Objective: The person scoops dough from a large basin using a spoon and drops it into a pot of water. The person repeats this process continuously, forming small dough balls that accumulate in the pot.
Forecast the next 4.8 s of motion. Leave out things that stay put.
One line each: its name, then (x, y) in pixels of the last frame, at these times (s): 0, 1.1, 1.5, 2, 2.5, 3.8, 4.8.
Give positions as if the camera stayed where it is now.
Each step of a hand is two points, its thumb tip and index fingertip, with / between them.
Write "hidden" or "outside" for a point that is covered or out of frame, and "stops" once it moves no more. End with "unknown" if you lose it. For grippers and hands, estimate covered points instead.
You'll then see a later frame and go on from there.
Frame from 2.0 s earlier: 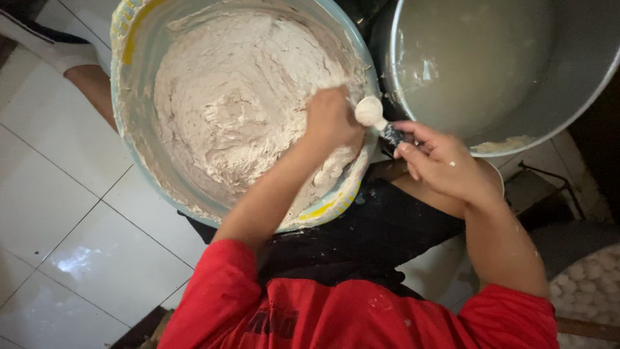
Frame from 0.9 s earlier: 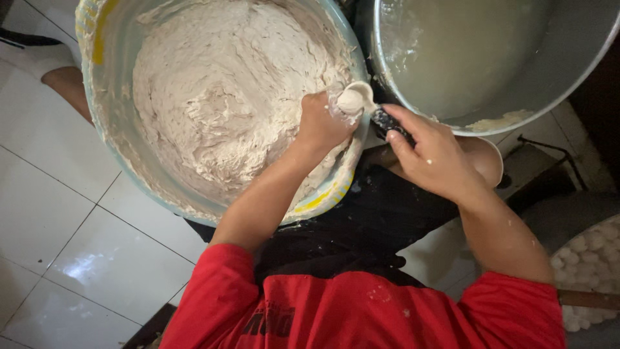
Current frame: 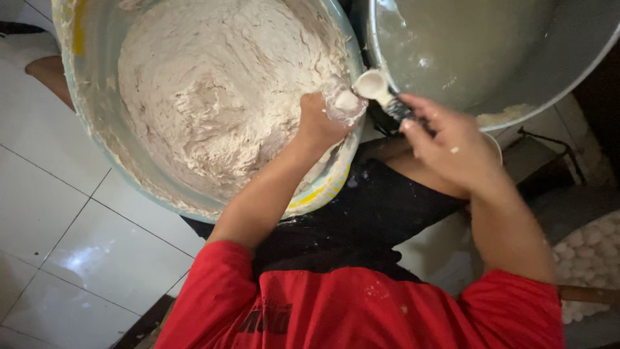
white scoop spoon with black handle: (389, 101) (365, 113) (397, 87) (470, 35) (376, 98) (418, 56) (426, 54)
left hand: (361, 102)/(350, 95) (350, 109)/(342, 100) (291, 85)/(273, 65) (343, 112)/(325, 99) (360, 94)/(349, 84) (358, 98)/(328, 101) (356, 95)/(340, 97)
right hand: (412, 127)/(407, 100) (381, 135)/(376, 106) (412, 115)/(406, 92) (469, 58)/(477, 38) (393, 119)/(390, 89) (431, 87)/(427, 57) (442, 76)/(439, 40)

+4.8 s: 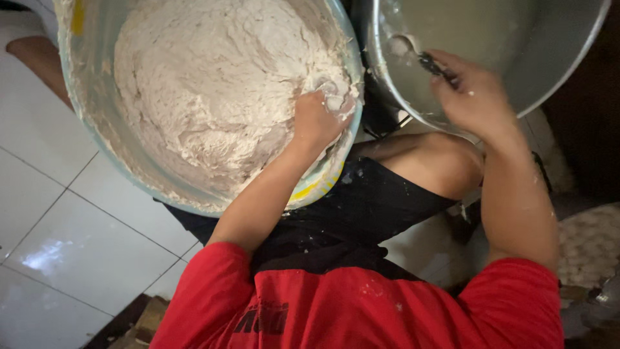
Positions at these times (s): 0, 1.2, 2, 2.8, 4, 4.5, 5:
white scoop spoon with black handle: (424, 60) (381, 108) (447, 44) (389, 93) (444, 45) (369, 118) (387, 106)
left hand: (354, 99)/(338, 99) (356, 105)/(343, 100) (327, 69)/(307, 58) (352, 93)/(337, 86) (357, 91)/(346, 91) (350, 110)/(337, 100) (335, 94)/(328, 86)
right hand: (439, 83)/(437, 47) (403, 131)/(398, 101) (455, 57)/(461, 31) (403, 118)/(398, 91) (441, 73)/(444, 42) (385, 140)/(374, 115) (395, 141)/(385, 107)

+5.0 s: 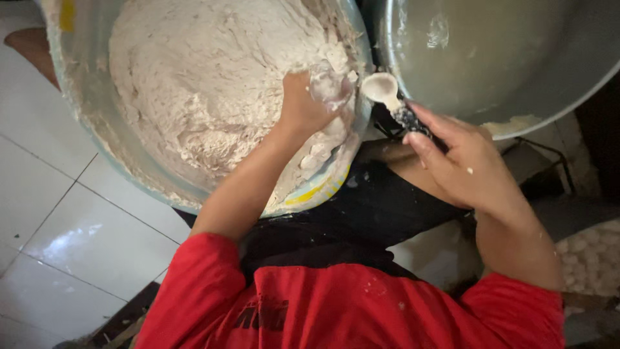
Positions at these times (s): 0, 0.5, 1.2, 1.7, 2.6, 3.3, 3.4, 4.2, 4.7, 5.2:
white scoop spoon with black handle: (399, 110) (371, 124) (457, 35) (386, 101) (386, 106) (424, 92) (401, 100) (466, 61) (383, 125) (447, 23)
left hand: (346, 94)/(339, 86) (348, 111)/(336, 95) (359, 99)/(348, 91) (373, 98)/(366, 84) (375, 102)/(364, 90) (370, 93)/(359, 90) (372, 99)/(358, 92) (368, 97)/(355, 96) (367, 111)/(355, 103) (342, 108)/(322, 107)
right hand: (406, 146)/(398, 111) (390, 149)/(377, 118) (457, 57)/(465, 27) (411, 127)/(404, 99) (403, 136)/(402, 99) (440, 118)/(437, 82) (421, 133)/(417, 97) (462, 100)/(464, 64) (401, 152)/(389, 119) (442, 53)/(457, 5)

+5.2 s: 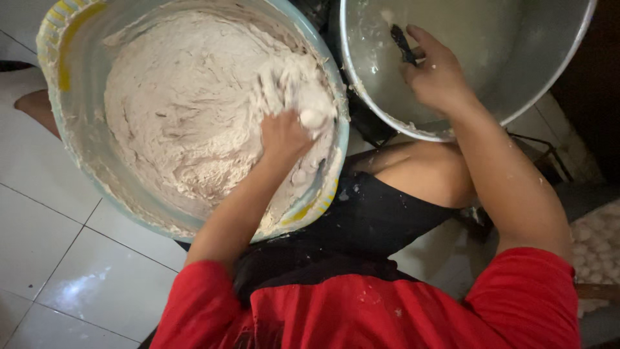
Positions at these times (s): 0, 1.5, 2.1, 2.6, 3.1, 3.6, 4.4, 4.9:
white scoop spoon with black handle: (397, 35) (381, 92) (386, 80) (353, 119) (396, 80) (350, 131) (423, 31) (349, 115)
left hand: (318, 124)/(299, 126) (340, 96)/(326, 99) (342, 104)/(322, 109) (347, 111)/(340, 103) (341, 106)/(326, 111) (345, 122)/(338, 111) (337, 104)/(329, 96) (345, 108)/(332, 100)
right hand: (398, 63)/(404, 18) (402, 117)/(394, 86) (404, 103)/(399, 73) (377, 144)/(368, 112) (414, 102)/(408, 72) (371, 153)/(358, 119) (423, 68)/(421, 40) (373, 136)/(362, 109)

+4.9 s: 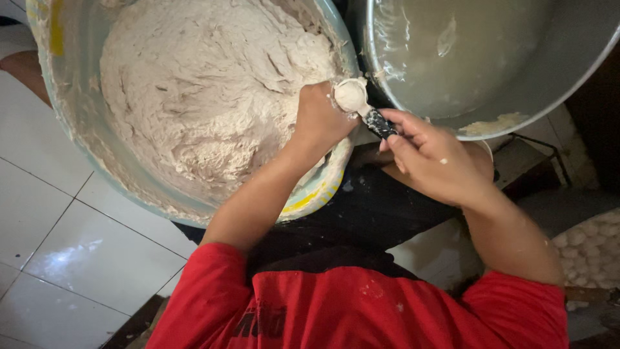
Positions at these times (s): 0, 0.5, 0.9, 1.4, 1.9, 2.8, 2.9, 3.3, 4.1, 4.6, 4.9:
white scoop spoon with black handle: (368, 113) (438, 56) (375, 114) (435, 63) (368, 122) (386, 90) (384, 92) (376, 108) (372, 116) (451, 72) (383, 105)
left hand: (363, 105)/(350, 95) (360, 92)/(342, 95) (368, 105)/(358, 97) (358, 104)/(343, 106) (349, 105)/(344, 96) (352, 91)/(338, 86) (357, 97)/(341, 88) (353, 99)/(337, 92) (367, 106)/(357, 97) (357, 93)/(339, 96) (364, 102)/(350, 90)
right hand: (392, 137)/(382, 108) (441, 93)/(435, 64) (397, 141)/(387, 111) (442, 97)/(436, 67) (387, 145)/(373, 116) (410, 109)/(401, 96) (400, 116)/(391, 96) (395, 128)/(383, 108) (388, 138)/(379, 108) (452, 95)/(456, 67) (399, 133)/(394, 100)

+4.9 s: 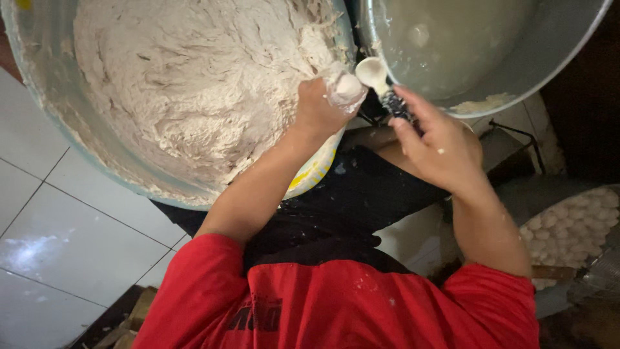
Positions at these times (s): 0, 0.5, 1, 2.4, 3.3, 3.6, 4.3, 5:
white scoop spoon with black handle: (387, 94) (430, 74) (383, 100) (496, 20) (475, 8) (413, 78) (439, 62) (389, 98)
left hand: (365, 89)/(352, 76) (360, 87)/(324, 98) (364, 94)/(355, 86) unknown
right hand: (401, 124)/(399, 89) (434, 109)/(436, 74) (399, 129)/(394, 97) (497, 41)/(504, 15) (477, 38)/outside (431, 96)/(422, 79) (448, 93)/(451, 63) (409, 126)/(398, 101)

